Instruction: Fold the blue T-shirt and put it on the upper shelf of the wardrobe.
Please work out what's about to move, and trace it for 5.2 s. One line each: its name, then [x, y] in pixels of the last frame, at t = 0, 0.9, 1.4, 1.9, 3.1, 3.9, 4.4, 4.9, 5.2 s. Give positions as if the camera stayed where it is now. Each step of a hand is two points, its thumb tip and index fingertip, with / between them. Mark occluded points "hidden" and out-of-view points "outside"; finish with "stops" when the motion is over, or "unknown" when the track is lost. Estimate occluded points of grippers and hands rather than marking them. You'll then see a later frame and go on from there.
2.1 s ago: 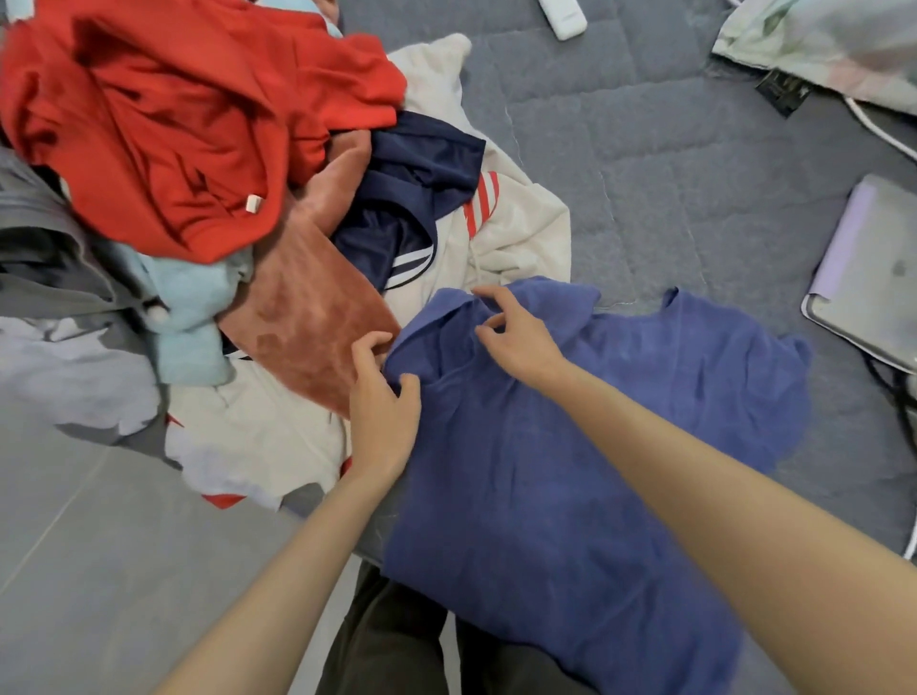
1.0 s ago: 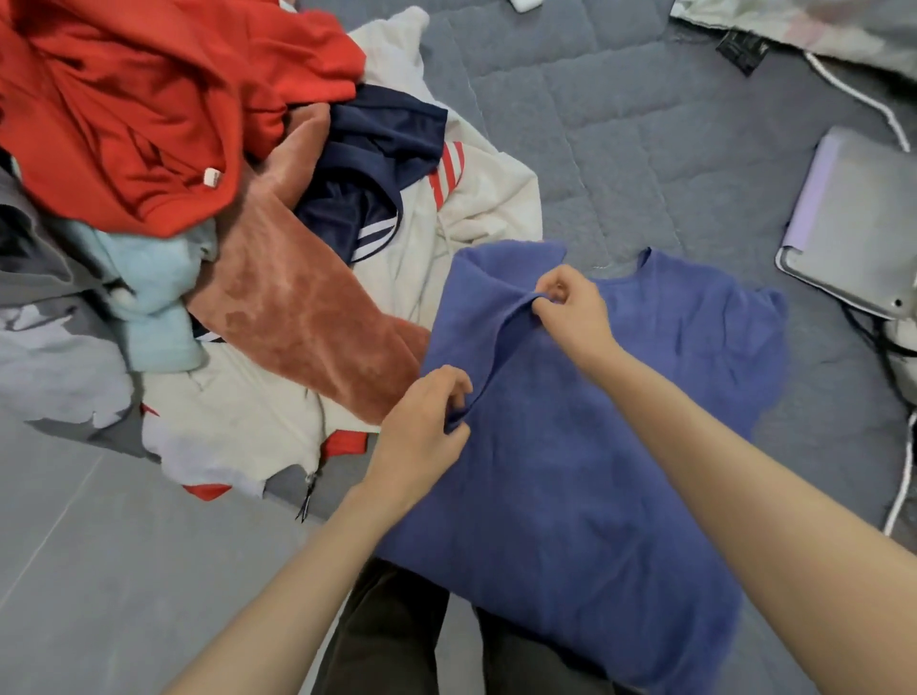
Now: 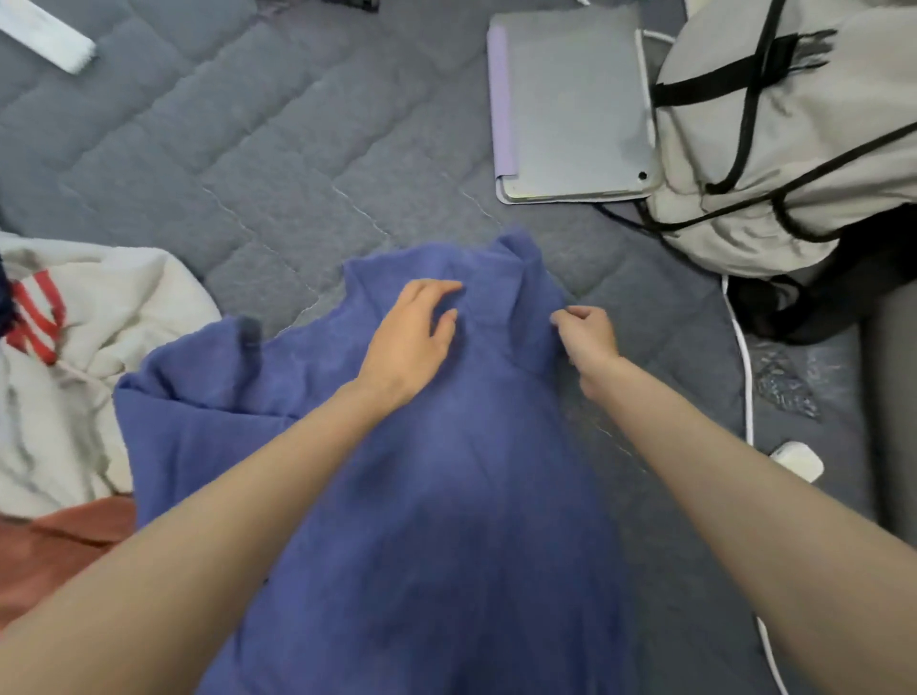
blue T-shirt with floral embroidery: [415, 494] [446, 471] [403, 521] [372, 507] [339, 497] [389, 585] [381, 607] [393, 578] [379, 588]
left hand: [449, 313]/[459, 285] [534, 232]/[556, 232] [363, 344]/[404, 344] [228, 451]/[225, 321] [162, 332]/[167, 278] [219, 619]/[255, 560] [287, 646]/[295, 592] [236, 472]/[225, 441] [180, 466]/[188, 447]
right hand: [550, 318]/[554, 314] [579, 345]/[604, 359] [444, 463]/[444, 449] [445, 324]/[415, 261] [445, 260]/[423, 254] [545, 505]/[519, 505] [500, 535]/[489, 517] [474, 409]/[453, 368] [478, 382]/[477, 372]

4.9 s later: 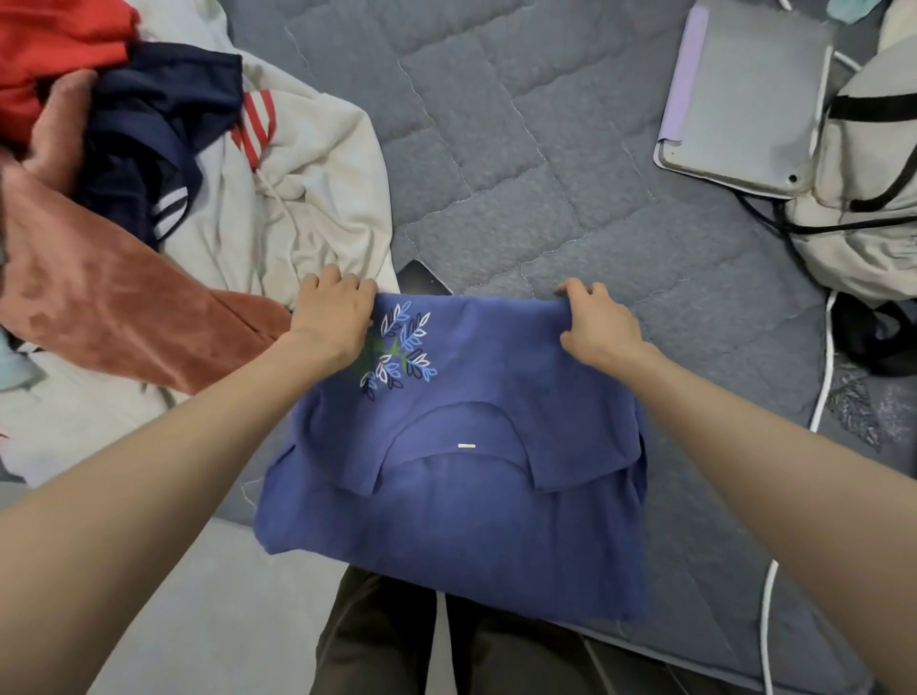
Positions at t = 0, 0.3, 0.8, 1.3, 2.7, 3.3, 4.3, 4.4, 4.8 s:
blue T-shirt with floral embroidery: [466, 447] [464, 442] [487, 300] [480, 367] [491, 380] [522, 373] [535, 409] [530, 413] [526, 405]
left hand: [364, 314]/[360, 286] [335, 286]/[340, 276] [313, 132]/[328, 128] [334, 404]/[361, 386] [498, 320]/[481, 303] [514, 270]/[506, 292] [443, 465]/[420, 485] [436, 486]/[428, 490] [495, 387]/[477, 359]
right hand: [578, 330]/[567, 292] [599, 302]/[596, 296] [671, 178]/[660, 168] [632, 401]/[618, 383] [487, 423]/[487, 425] [613, 391]/[612, 387] [561, 538]/[568, 527] [566, 548]/[573, 539] [580, 410]/[612, 413]

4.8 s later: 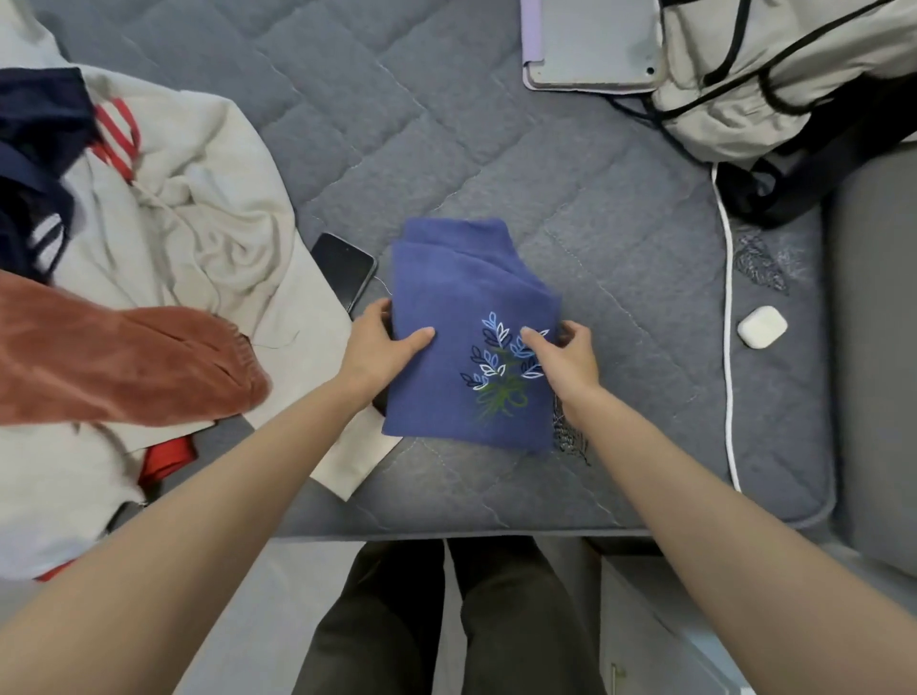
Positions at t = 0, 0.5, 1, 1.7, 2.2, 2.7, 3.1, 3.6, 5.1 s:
blue T-shirt with floral embroidery: [470, 341] [471, 339] [351, 261] hidden hidden hidden hidden hidden hidden
left hand: [434, 330]/[412, 312] [435, 313]/[429, 317] [179, 295]/[45, 231] unknown
right hand: [519, 330]/[552, 328] [512, 327]/[514, 325] [409, 232]/[405, 236] unknown

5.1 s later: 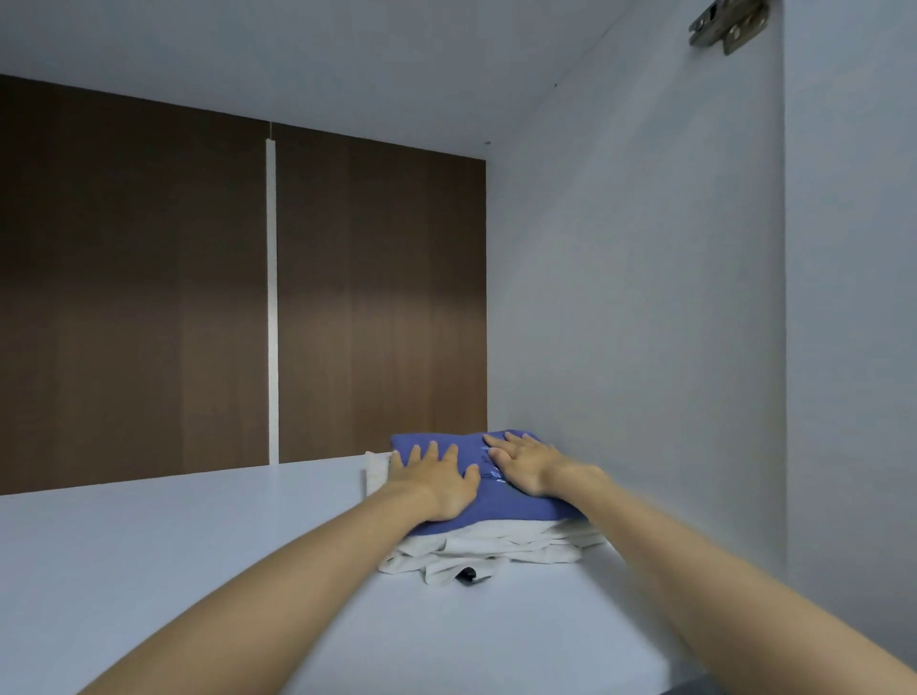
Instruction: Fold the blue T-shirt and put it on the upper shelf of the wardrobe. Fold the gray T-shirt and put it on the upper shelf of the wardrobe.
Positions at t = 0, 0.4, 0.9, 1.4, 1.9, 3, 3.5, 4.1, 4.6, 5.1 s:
blue T-shirt with floral embroidery: [484, 487] [484, 482] [504, 494] [504, 494] [504, 494] hidden hidden hidden hidden hidden
left hand: [472, 464]/[450, 442] [467, 448]/[456, 411] [501, 410]/[494, 355] outside unknown
right hand: [491, 448]/[486, 434] [502, 426]/[492, 401] [573, 418]/[549, 397] outside unknown

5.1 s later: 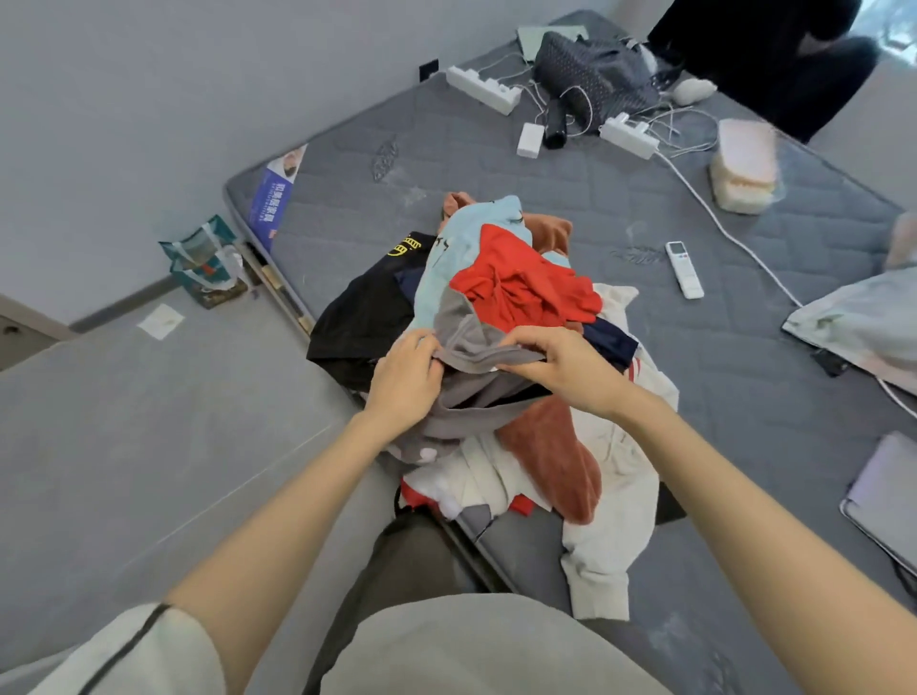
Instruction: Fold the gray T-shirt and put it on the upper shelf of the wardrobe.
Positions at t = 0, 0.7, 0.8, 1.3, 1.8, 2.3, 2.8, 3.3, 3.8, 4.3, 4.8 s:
gray printed T-shirt: [466, 384] [426, 552] [385, 576] outside [244, 644] [406, 671] outside outside outside [750, 618] [681, 589]
left hand: [434, 356]/[438, 348] [316, 628]/[348, 581] [231, 620]/[266, 597] outside outside [195, 650]/[222, 616] outside outside [748, 539]/[738, 521] [750, 447]/[735, 440] [713, 467]/[715, 433]
right hand: [495, 363]/[494, 366] [490, 474]/[507, 517] [440, 502]/[450, 540] [362, 676]/[320, 615] [369, 546]/[361, 548] [642, 685]/[627, 673] outside outside outside outside [837, 565]/[833, 538]

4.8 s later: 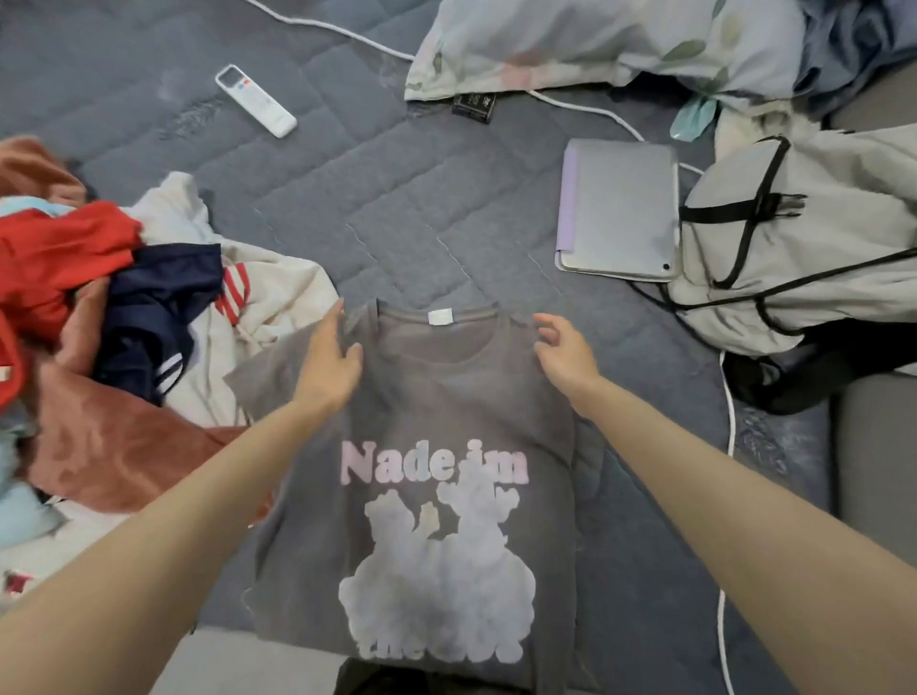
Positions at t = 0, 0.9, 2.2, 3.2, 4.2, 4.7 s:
gray printed T-shirt: [427, 494] [444, 475] [421, 486] [417, 491] [386, 502] [347, 503]
left hand: [354, 346]/[338, 301] [541, 425]/[551, 382] [447, 428]/[446, 414] [456, 492]/[456, 488] [229, 450]/[225, 425] [220, 430]/[230, 415]
right hand: [544, 348]/[534, 318] [713, 446]/[715, 449] [556, 485]/[560, 453] [548, 510]/[540, 477] [260, 406]/[248, 373] [240, 400]/[235, 402]

